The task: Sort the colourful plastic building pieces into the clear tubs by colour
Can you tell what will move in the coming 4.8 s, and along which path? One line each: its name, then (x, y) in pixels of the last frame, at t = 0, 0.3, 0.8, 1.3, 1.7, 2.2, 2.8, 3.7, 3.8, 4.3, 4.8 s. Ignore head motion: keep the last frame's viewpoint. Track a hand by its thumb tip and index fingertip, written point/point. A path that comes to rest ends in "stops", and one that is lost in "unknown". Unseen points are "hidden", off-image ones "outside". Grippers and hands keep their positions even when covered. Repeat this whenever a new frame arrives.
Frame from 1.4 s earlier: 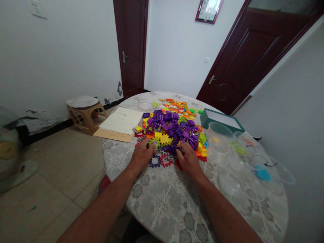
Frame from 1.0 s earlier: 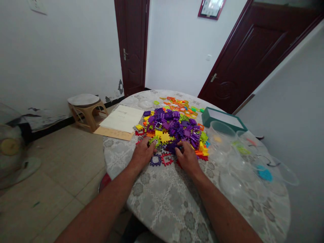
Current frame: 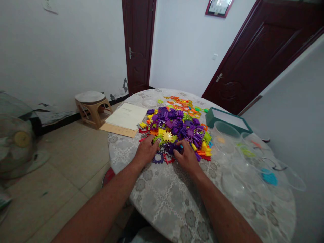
bunch of dark purple pieces: (174, 147) (173, 149) (158, 164) (157, 164) (156, 164) (170, 161) (229, 124) (223, 116) hidden hidden hidden
left hand: (159, 141)/(158, 144) (159, 140)/(158, 143) (156, 138)/(156, 138) (157, 141)/(157, 142) (155, 140)/(154, 142) (168, 135)/(166, 133) (171, 138)/(168, 133) (164, 135)/(163, 130) stops
right hand: (176, 150)/(176, 146) (174, 153)/(173, 145) (159, 168)/(159, 163) (159, 168)/(159, 161) (159, 168)/(160, 154) (171, 167)/(171, 163) (228, 127)/(227, 125) (228, 115)/(230, 111) (229, 114)/(230, 111) (199, 156)/(194, 152) (191, 153)/(192, 146)

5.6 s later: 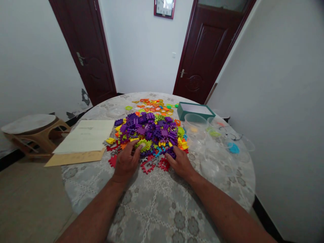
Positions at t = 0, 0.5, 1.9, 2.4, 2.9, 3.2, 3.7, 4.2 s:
small bunch of purple pieces: (171, 153) (177, 154) hidden hidden hidden hidden hidden hidden
lime green window piece: (144, 145) (144, 145) (149, 150) (169, 156) (225, 127) (223, 123) (218, 131) hidden
left hand: (141, 147)/(139, 142) (143, 148)/(141, 143) (145, 153)/(145, 144) (152, 156)/(149, 153) (145, 152)/(143, 150) (145, 152)/(142, 150) (145, 151)/(143, 150) (145, 152)/(145, 152)
right hand: (167, 154)/(169, 156) (175, 159)/(175, 160) (155, 145)/(151, 140) (172, 156)/(171, 152) (231, 128)/(228, 127) (228, 124)/(226, 122) (229, 125)/(224, 122) (177, 169)/(174, 162)

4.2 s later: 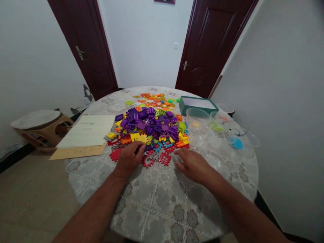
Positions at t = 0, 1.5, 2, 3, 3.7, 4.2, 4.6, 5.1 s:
bunch of red pieces: (165, 159) (165, 168) (167, 163) (172, 165) (172, 165) (173, 164) (171, 160) (169, 158)
left hand: (145, 146)/(145, 147) (149, 168)/(145, 160) (162, 170)/(166, 156) (166, 152)/(168, 154) (165, 158)/(166, 158) (166, 164)/(173, 156) (164, 164)/(176, 151) (167, 161)/(178, 147)
right hand: (177, 163)/(174, 156) (167, 166)/(166, 161) (168, 164)/(165, 156) (175, 165)/(174, 163) (176, 165)/(176, 165) (177, 164)/(176, 163) (176, 159)/(174, 159) (175, 157)/(172, 155)

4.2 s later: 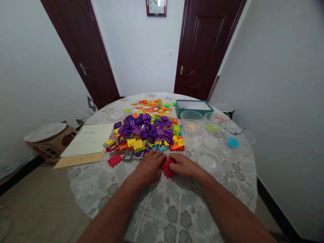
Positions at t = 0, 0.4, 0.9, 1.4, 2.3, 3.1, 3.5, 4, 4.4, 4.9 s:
bunch of red pieces: (168, 167) (166, 163) (164, 161) (176, 140) hidden (191, 142) stops
left hand: (160, 168)/(168, 159) (159, 167)/(169, 155) (161, 165)/(171, 150) (144, 150)/(147, 146) (143, 150)/(147, 147) (147, 156)/(151, 153) (153, 160)/(157, 159) (123, 149)/(125, 145) (135, 163)/(133, 154) (150, 161)/(152, 154)
right hand: (171, 167)/(170, 166) (170, 162)/(168, 162) (169, 160)/(167, 158) (179, 144)/(176, 136) (177, 142)/(173, 140) (158, 170)/(156, 160) (166, 161)/(163, 159) (165, 160)/(162, 158) stops

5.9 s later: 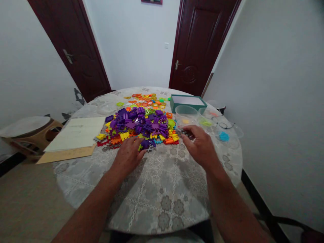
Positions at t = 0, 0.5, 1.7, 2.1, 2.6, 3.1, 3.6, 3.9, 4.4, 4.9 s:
bunch of grey pieces: (186, 134) (200, 152) (200, 156) stops
dark purple square piece: (146, 144) (146, 144) (146, 144) (146, 146) (151, 143) (149, 144) (158, 132) (181, 100) hidden hidden
lime green flat piece: hidden hidden hidden hidden (134, 150) (133, 146) (136, 144) (138, 139) (140, 140) (148, 145)
left hand: (145, 150)/(145, 140) (145, 152)/(144, 145) (136, 142)/(137, 141) (149, 152)/(150, 153) (136, 163)/(137, 149) (134, 149)/(135, 150) (134, 145)/(135, 140) (133, 146)/(137, 140) (134, 147)/(138, 142) (141, 151)/(144, 146)
right hand: (183, 136)/(181, 131) (200, 149)/(200, 144) (158, 143)/(156, 144) (154, 147)/(153, 147) (159, 144)/(161, 144) (157, 145)/(157, 145) (172, 134)/(167, 133) (186, 102)/(185, 101) (174, 103)/(172, 102) (151, 144)/(149, 144)

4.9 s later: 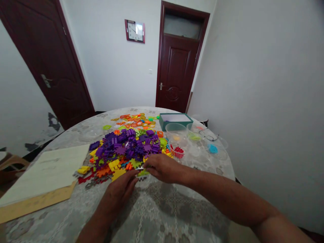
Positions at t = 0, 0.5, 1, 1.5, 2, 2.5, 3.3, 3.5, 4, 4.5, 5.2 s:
lime green flat piece: (143, 172) (197, 127) hidden hidden hidden hidden hidden hidden hidden hidden hidden
grey square frame piece: (140, 176) (140, 176) (140, 176) (142, 178) (144, 176) (187, 156) hidden hidden hidden hidden hidden
red square piece: (125, 193) (125, 193) (125, 193) (125, 193) (125, 193) (125, 193) (123, 193) (110, 188) (112, 185) (118, 184) (119, 184)
red toothed piece: hidden hidden hidden hidden hidden (134, 176) (134, 176) (132, 178) (132, 177) (133, 182) (135, 185)
left hand: (135, 181)/(138, 173) (118, 173)/(121, 173) (136, 184)/(138, 179) (139, 182)/(140, 181) (139, 178)/(139, 182) (108, 170)/(109, 168) (128, 196)/(124, 187) (117, 188)/(114, 179) (116, 185)/(113, 178) (118, 186)/(115, 179) (120, 186)/(116, 178)
right hand: (147, 170)/(144, 171) (201, 126)/(199, 125) (181, 142)/(177, 141) (146, 183)/(144, 181) (149, 178)/(146, 172) (191, 158)/(189, 151) (140, 187)/(133, 179) (136, 184)/(133, 178) (130, 184)/(135, 173) (137, 187)/(136, 181) (138, 190)/(137, 181)

